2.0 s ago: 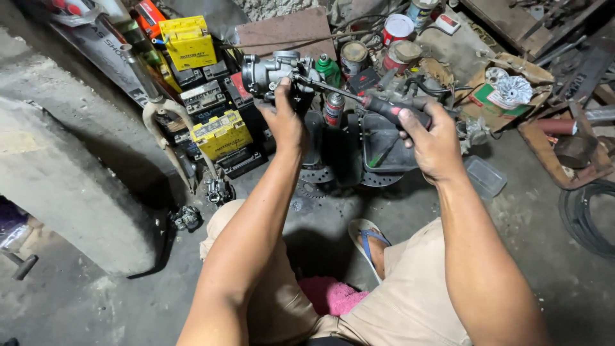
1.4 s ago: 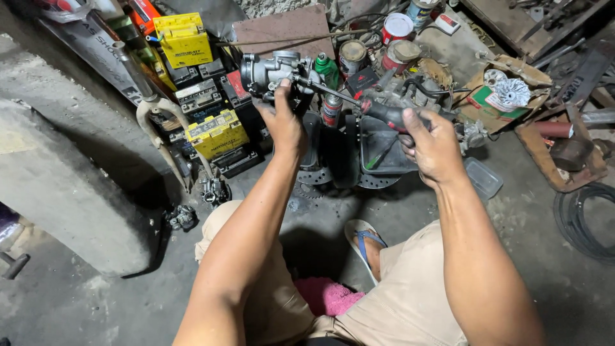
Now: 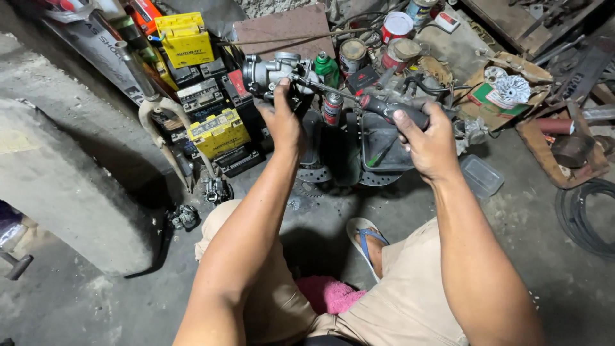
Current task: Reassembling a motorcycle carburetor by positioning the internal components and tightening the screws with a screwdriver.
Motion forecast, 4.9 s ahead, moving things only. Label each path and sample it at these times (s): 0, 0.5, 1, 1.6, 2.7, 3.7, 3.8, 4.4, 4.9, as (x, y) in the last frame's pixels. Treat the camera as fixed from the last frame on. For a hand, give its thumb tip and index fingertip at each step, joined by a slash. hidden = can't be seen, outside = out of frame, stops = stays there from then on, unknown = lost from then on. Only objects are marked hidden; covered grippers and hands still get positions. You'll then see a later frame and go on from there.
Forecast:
left hand: (283, 86)/(260, 89) (282, 79)/(255, 83) (288, 78)/(257, 78) (283, 80)/(259, 80) (284, 80)/(262, 83) (280, 75)/(256, 76) stops
right hand: (396, 111)/(403, 108) (392, 113)/(398, 112) (396, 115)/(399, 111) (390, 114)/(395, 119) (396, 114)/(399, 109) (391, 122)/(394, 112) (394, 114)/(400, 106) (395, 121)/(402, 113) (406, 107)/(412, 134)

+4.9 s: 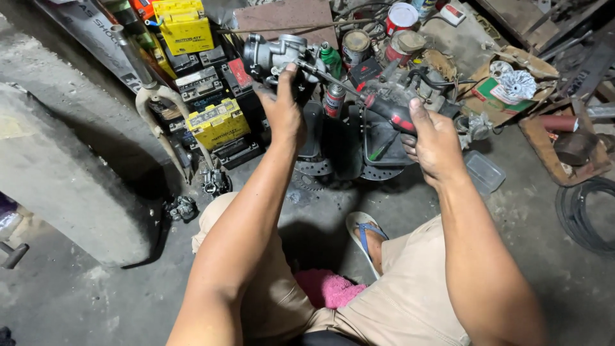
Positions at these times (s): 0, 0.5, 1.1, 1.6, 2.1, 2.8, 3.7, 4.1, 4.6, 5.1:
silver carburetor with black cap: (281, 60) (282, 61) (285, 61) (283, 56) (289, 57) (289, 56) (311, 80) (304, 80) (310, 75) (321, 71)
red and black screwdriver: (372, 101) (377, 105) (376, 100) (368, 111) (365, 122) (363, 122) (348, 129) (347, 133) (345, 139) (343, 146)
left hand: (288, 68)/(262, 64) (290, 65)/(268, 65) (292, 67)/(281, 69) (288, 66)/(255, 65) (294, 72)/(258, 55) (296, 67)/(262, 54) (293, 72)/(307, 74) (290, 67)/(298, 73) (292, 69)/(305, 72) (304, 65)/(317, 67)
right hand: (414, 99)/(419, 127) (407, 105)/(400, 134) (394, 113)/(400, 107) (389, 118)/(388, 120) (379, 131)/(376, 141) (374, 121)/(364, 138) (350, 141)/(362, 137) (341, 148)/(350, 141) (338, 144)/(344, 143) (359, 111)/(368, 84)

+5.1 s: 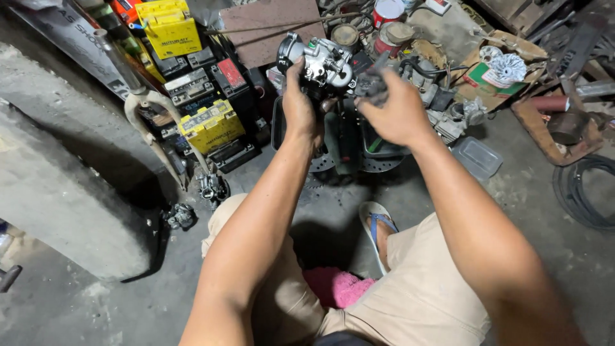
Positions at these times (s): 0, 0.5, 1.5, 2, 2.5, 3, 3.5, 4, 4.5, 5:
silver carburetor with black cap: (318, 63) (350, 72) (351, 74) (336, 70) (341, 73) (342, 75) (363, 81) (380, 87) (387, 96) (390, 98)
left hand: (301, 59)/(314, 60) (344, 67)/(311, 66) (356, 86)/(317, 64) (352, 84)/(304, 53) (366, 93)/(304, 52) (367, 95)/(304, 53) (386, 111)/(335, 55) (390, 120)/(345, 62) (380, 137)/(369, 69) (377, 140)/(371, 73)
right hand: (358, 103)/(366, 75) (354, 105)/(382, 61) (372, 92)/(390, 76) (369, 92)/(376, 74) (377, 88)/(378, 89) (383, 93)/(382, 79) (399, 72)/(402, 75) (392, 81)/(405, 47) (394, 78)/(396, 56) (400, 77)/(396, 60)

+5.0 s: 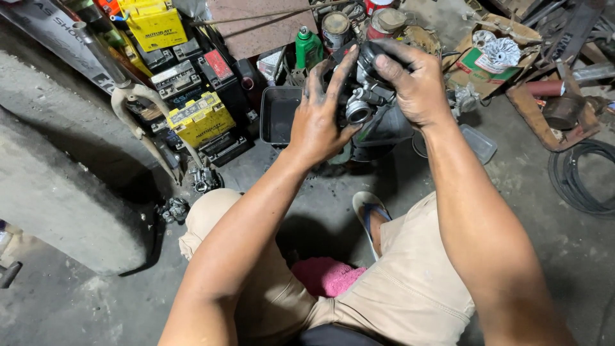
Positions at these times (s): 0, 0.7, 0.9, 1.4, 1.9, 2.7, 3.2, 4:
silver carburetor with black cap: (370, 83) (332, 62) (323, 62) (341, 53) (360, 48) (343, 54) (326, 51) (322, 48)
left hand: (361, 127)/(348, 57) (353, 89)/(303, 33) (346, 81)/(297, 42) (347, 85)/(327, 50) (348, 100)/(319, 32) (350, 120)/(304, 28) (342, 96)/(301, 37) (317, 64)/(288, 35)
right hand: (378, 60)/(375, 43) (378, 72)/(377, 47) (342, 105)/(346, 65) (357, 72)/(359, 55) (393, 58)/(398, 48) (379, 66)/(387, 51) (359, 62)/(352, 73) (329, 105)/(361, 38)

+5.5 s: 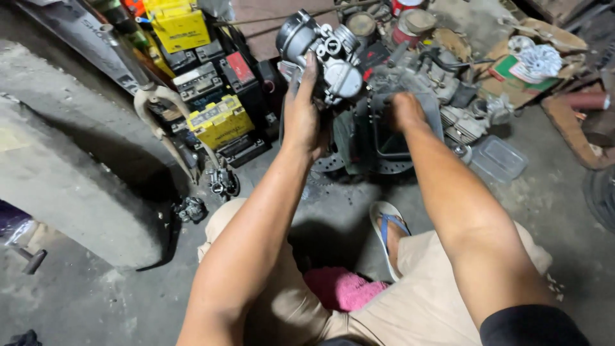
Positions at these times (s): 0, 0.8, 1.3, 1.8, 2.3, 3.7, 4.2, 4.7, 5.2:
silver carburetor with black cap: (322, 58) (316, 52) (322, 51) (341, 53) (347, 49) (375, 49) (359, 66) (332, 74) (329, 64)
small thin metal screw: hidden hidden hidden (385, 60) (397, 57) hidden hidden (393, 50) (376, 62)
left hand: (311, 58)/(319, 50) (321, 64)/(311, 57) (329, 69)/(317, 59) (348, 75)/(333, 60) (336, 70)/(326, 60) (359, 77)/(354, 66) (367, 86)/(359, 69) (310, 58)/(313, 89) (325, 61)/(334, 64)
right hand: (395, 114)/(392, 114) (385, 110)/(384, 116) (397, 59)/(405, 57) (395, 60)/(401, 45) (403, 50)/(410, 46) (431, 49)/(435, 49) (401, 52)/(388, 56) (406, 43)/(409, 44) (385, 60)/(392, 55)

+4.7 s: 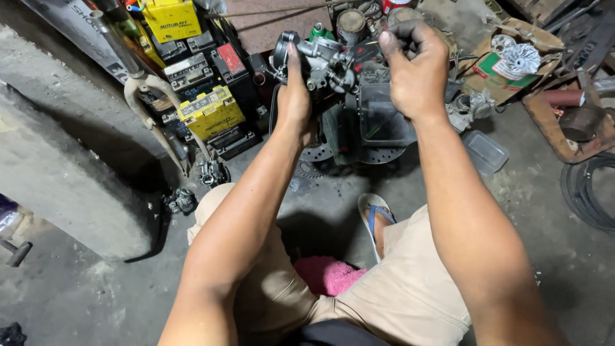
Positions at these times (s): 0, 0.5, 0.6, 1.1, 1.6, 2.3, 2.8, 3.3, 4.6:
silver carburetor with black cap: (315, 63) (312, 54) (311, 54) (312, 51) (310, 51) (308, 52) (308, 51) (304, 40) (281, 30)
small thin metal screw: (372, 42) (355, 51) (353, 53) (350, 55) hidden hidden hidden hidden hidden
left hand: (292, 45)/(298, 80) (308, 50)/(317, 55) (306, 51)/(313, 55) (287, 52)/(303, 45) (309, 50)/(317, 52) (305, 46)/(314, 52) (303, 47)/(316, 53) (309, 49)/(314, 47) (289, 47)/(278, 42)
right hand: (384, 35)/(387, 36) (363, 50)/(369, 44) (361, 53)/(367, 46) (357, 53)/(362, 46) (347, 59)/(353, 54) (333, 71)/(331, 56) (331, 71)/(331, 63) (392, 32)/(392, 29) (339, 130)/(345, 123)

